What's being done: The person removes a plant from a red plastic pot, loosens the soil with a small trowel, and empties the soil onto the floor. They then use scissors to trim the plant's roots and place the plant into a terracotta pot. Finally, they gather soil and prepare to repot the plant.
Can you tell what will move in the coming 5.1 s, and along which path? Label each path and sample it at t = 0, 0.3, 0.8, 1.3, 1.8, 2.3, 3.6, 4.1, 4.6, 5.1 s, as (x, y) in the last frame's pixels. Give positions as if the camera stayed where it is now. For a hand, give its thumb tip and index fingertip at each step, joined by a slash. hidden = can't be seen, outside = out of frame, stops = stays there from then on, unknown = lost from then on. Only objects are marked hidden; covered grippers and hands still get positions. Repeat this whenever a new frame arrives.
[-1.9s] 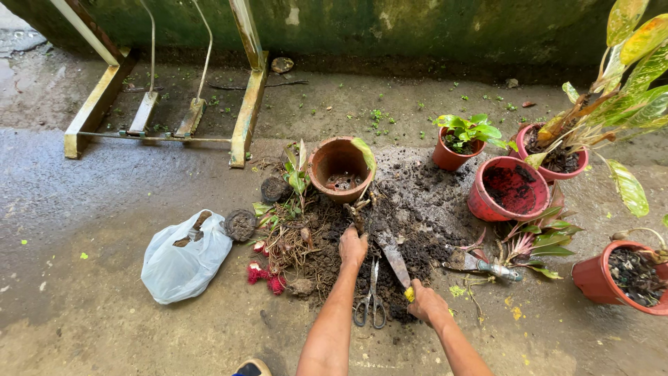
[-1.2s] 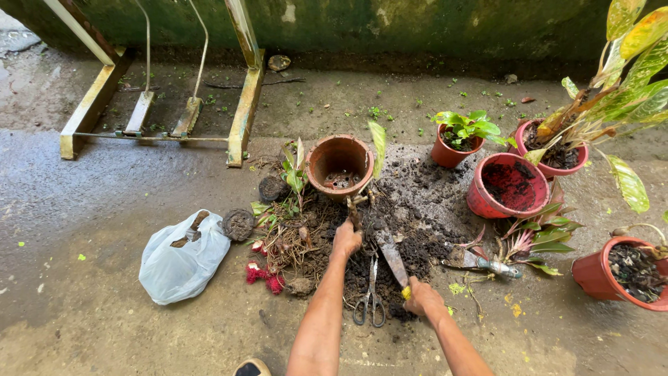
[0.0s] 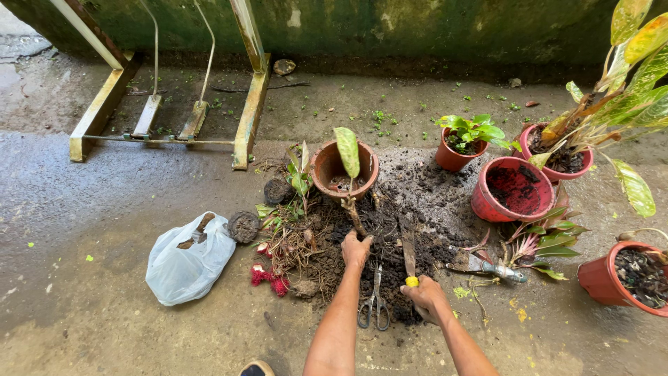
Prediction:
large knife with yellow handle: (409, 258) (407, 257) (397, 250) (346, 226) (304, 234) (392, 249) (426, 257) (425, 247) (372, 238) (356, 240)
stem cutting with one leaf: (352, 209) (353, 209) (350, 203) (291, 187) (278, 184) stops
bare stem cutting with roots: hidden (382, 205) (382, 205) (382, 205) (382, 205) (382, 205) (382, 205) (402, 191) (286, 177) (305, 194)
left hand: (371, 237)/(363, 234) (371, 237)/(364, 235) (359, 234)/(348, 230) (310, 210)/(300, 209) (286, 211)/(266, 203) (354, 223)/(352, 219) (407, 229)/(396, 227) (402, 214)/(389, 201) (304, 200)/(286, 198) (313, 224)/(294, 211)
right hand: (403, 289)/(412, 290) (400, 285)/(413, 286) (396, 284)/(408, 278) (340, 270)/(353, 254) (310, 272)/(318, 261) (407, 279)/(419, 271) (433, 279)/(441, 274) (434, 275)/(439, 268) (399, 261)/(399, 251) (377, 254)/(386, 246)

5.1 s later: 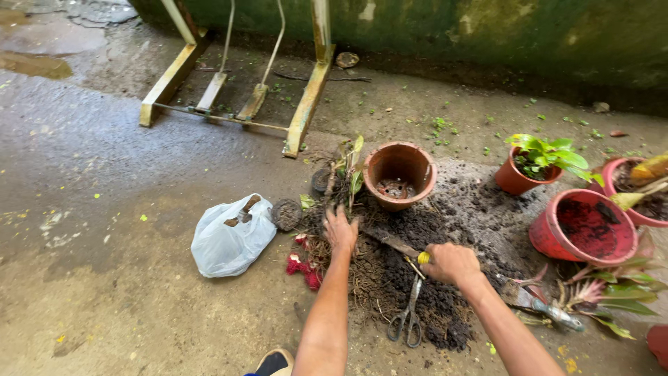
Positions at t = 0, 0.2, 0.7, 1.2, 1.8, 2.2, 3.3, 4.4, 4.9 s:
large knife with yellow handle: (402, 247) (440, 244) (489, 260) (483, 254) (479, 249) (483, 247) (468, 243) (484, 268) (473, 260)
left hand: (358, 222)/(340, 204) (388, 247)/(390, 236) (420, 259)/(420, 252) (445, 259)/(447, 257) (445, 266)/(445, 256) (440, 245)/(438, 243) (344, 197)/(342, 199) (353, 205)/(344, 192) (420, 243)/(422, 240)
right hand: (423, 266)/(432, 258) (459, 264)/(463, 250) (511, 272)/(513, 270) (500, 266)/(499, 264) (496, 260)/(499, 256) (499, 260)/(503, 255) (481, 255)/(490, 248) (493, 290)/(501, 286) (493, 284)/(495, 269)

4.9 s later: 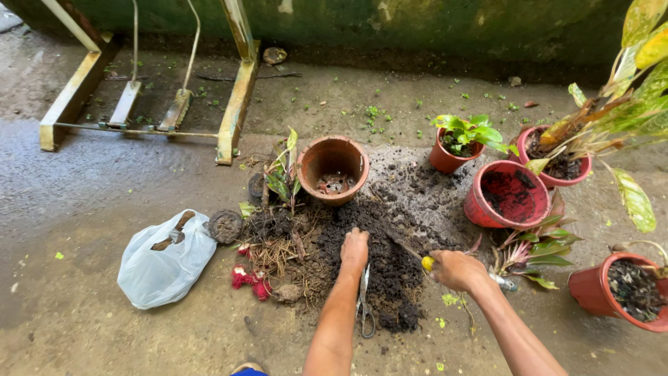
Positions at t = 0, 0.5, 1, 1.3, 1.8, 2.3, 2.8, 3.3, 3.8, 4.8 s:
large knife with yellow handle: (411, 251) (409, 245) (413, 256) (411, 249) (406, 247) (411, 246) (437, 249) (437, 260) (440, 289) (430, 310)
empty red plastic pot: (506, 196) (506, 196) (506, 196) (506, 196) (506, 196) (506, 196) (506, 196) (506, 196) (506, 196) (469, 183)
left hand: (365, 240)/(368, 236) (374, 244)/(372, 237) (382, 234)/(378, 234) (340, 221)/(336, 222) (320, 238)/(313, 222) (310, 272)/(305, 245) (317, 251)/(311, 239) (379, 278)/(366, 271) (391, 264)/(387, 257) (457, 203)/(434, 191)
right hand: (430, 271)/(432, 255) (425, 256)/(433, 249) (441, 280)/(441, 263) (429, 274)/(432, 259) (428, 269)/(422, 257) (421, 270)/(426, 257) (459, 280)/(454, 269) (451, 295)/(461, 285) (457, 306)/(467, 300) (499, 200)/(493, 204)

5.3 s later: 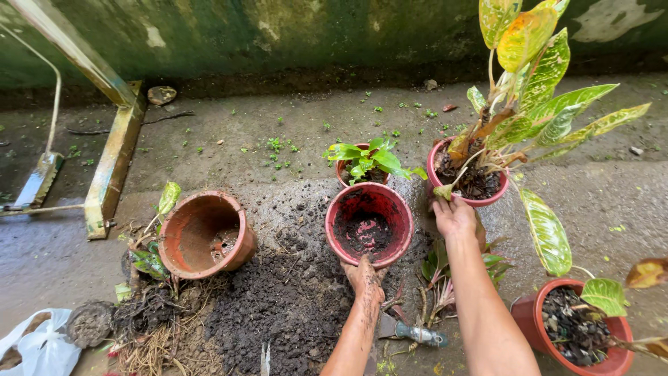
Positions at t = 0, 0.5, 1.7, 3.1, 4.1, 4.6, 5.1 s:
large knife with yellow handle: (382, 356) (382, 356) (382, 356) (388, 323) (395, 280) (403, 286) (411, 293)
empty red plastic pot: (368, 225) (322, 223) (279, 213) stops
red pot with tall variegated plant: (468, 171) (449, 197) (325, 286) (325, 286) (325, 286) (336, 268) (340, 264)
metal scissors: (265, 366) (265, 366) (265, 366) outside outside stops
left hand: (368, 253)/(345, 247) (325, 251)/(300, 248) (281, 334)/(281, 315) (276, 342)/(271, 327) (284, 284)/(286, 281) (321, 303)/(307, 289) (348, 296)/(339, 291)
right hand: (458, 193)/(447, 186) (434, 214)/(426, 218) (331, 337)/(335, 334) (419, 363)/(423, 352) outside/(368, 347) (342, 364)/outside (381, 374)/(376, 338)

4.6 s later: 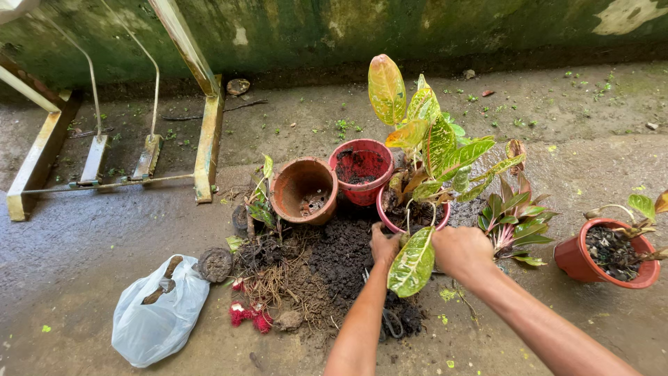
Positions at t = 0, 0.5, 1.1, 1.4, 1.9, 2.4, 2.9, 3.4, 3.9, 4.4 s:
large knife with yellow handle: (463, 227) (468, 228) (453, 216) (441, 215) (445, 229) (448, 241) (448, 238) (468, 216) (447, 207) (466, 245)
left hand: (401, 234)/(386, 227) (418, 233)/(408, 232) (391, 221)/(383, 220) (391, 232)/(385, 222) (401, 235)/(393, 231) (401, 230)/(395, 229) (399, 221)/(390, 214) (419, 230)/(405, 226) (405, 228)/(397, 227) (403, 225)/(394, 225)
right hand: (447, 246)/(456, 255) (481, 242)/(470, 227) (482, 218)/(472, 224) (462, 222)/(460, 210) (450, 220)/(451, 224) (477, 248)/(479, 243) (482, 253)/(478, 243) (486, 230)/(483, 219) (467, 225)/(475, 231) (512, 256)/(492, 236)

